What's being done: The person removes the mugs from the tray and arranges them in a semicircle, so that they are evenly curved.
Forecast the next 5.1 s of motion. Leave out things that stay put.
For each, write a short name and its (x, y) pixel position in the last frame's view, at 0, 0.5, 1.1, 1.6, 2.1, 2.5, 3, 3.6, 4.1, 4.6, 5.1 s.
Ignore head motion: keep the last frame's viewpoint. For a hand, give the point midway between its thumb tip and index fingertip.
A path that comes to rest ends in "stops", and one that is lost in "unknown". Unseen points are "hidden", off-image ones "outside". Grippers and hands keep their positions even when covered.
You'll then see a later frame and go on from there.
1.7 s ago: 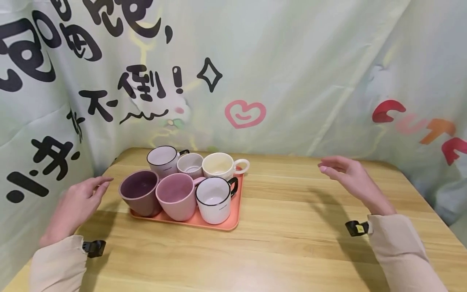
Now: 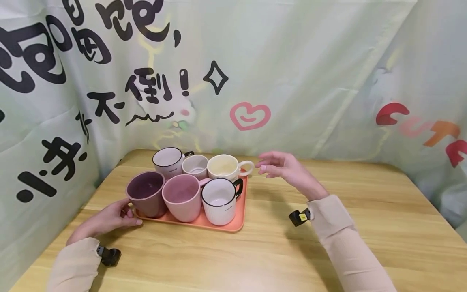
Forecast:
white mug with black rim and handle: (220, 202) (220, 202) (220, 202) (220, 202) (220, 202) (220, 203) (222, 205) (225, 199) (238, 191) (250, 192) (261, 194)
right hand: (263, 163) (251, 171) (246, 170) (245, 170) (239, 178) (238, 186) (240, 195) (244, 191) (260, 186) (272, 186) (284, 189)

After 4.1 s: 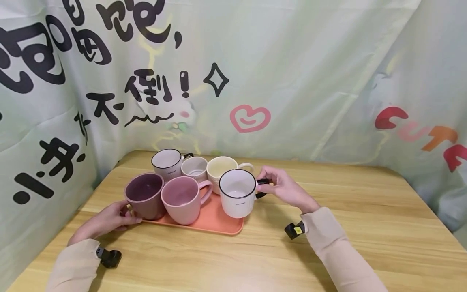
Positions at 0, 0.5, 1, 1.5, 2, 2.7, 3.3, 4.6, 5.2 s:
white mug with black rim and handle: (238, 193) (250, 194) (261, 197) (271, 200) (277, 209) (281, 207) (280, 206) (280, 213) (284, 210)
right hand: (259, 188) (272, 189) (283, 192) (294, 195) (298, 201) (298, 196) (297, 194) (295, 197) (281, 159)

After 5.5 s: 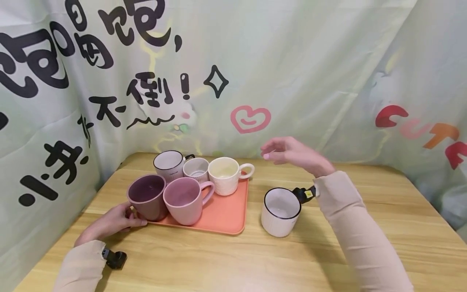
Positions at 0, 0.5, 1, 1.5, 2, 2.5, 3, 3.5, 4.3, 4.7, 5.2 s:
pink mug: (184, 201) (184, 201) (184, 201) (184, 201) (184, 201) (186, 201) (186, 202) (187, 201) (206, 177) (220, 170) (233, 164)
right hand: (266, 154) (238, 156) (220, 165) (211, 171) (201, 185) (203, 194) (207, 197) (208, 197) (229, 174) (243, 168) (257, 164)

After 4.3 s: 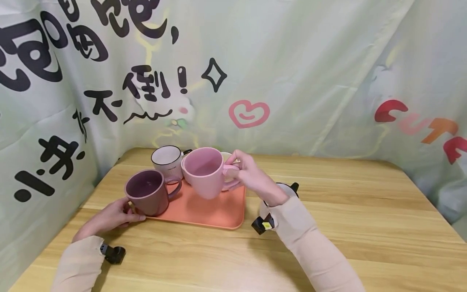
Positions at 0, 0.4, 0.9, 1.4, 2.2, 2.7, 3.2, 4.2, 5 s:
pink mug: (204, 173) (218, 165) (232, 159) (248, 159) (268, 159) (277, 162) (280, 171) (287, 175) (286, 174)
right hand: (228, 170) (241, 164) (256, 159) (272, 159) (292, 160) (301, 163) (304, 172) (309, 178) (309, 178)

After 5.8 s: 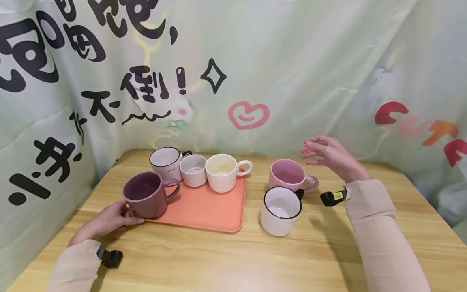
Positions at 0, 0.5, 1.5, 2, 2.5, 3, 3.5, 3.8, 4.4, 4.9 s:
right hand: (309, 143) (284, 130) (248, 129) (225, 138) (211, 151) (198, 162) (190, 168) (188, 170) (181, 179) (168, 191)

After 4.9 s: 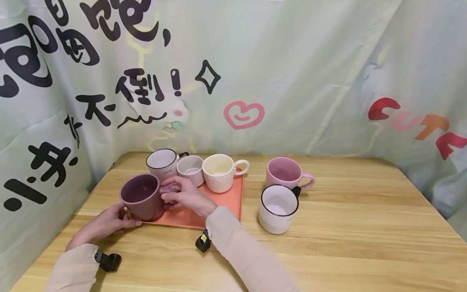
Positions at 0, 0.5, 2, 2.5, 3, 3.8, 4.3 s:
dark purple mug: (142, 197) (149, 196) (182, 167) (194, 159) (206, 156) (230, 150) (243, 147)
right hand: (164, 193) (170, 194) (202, 166) (217, 157) (230, 154) (255, 149) (268, 147)

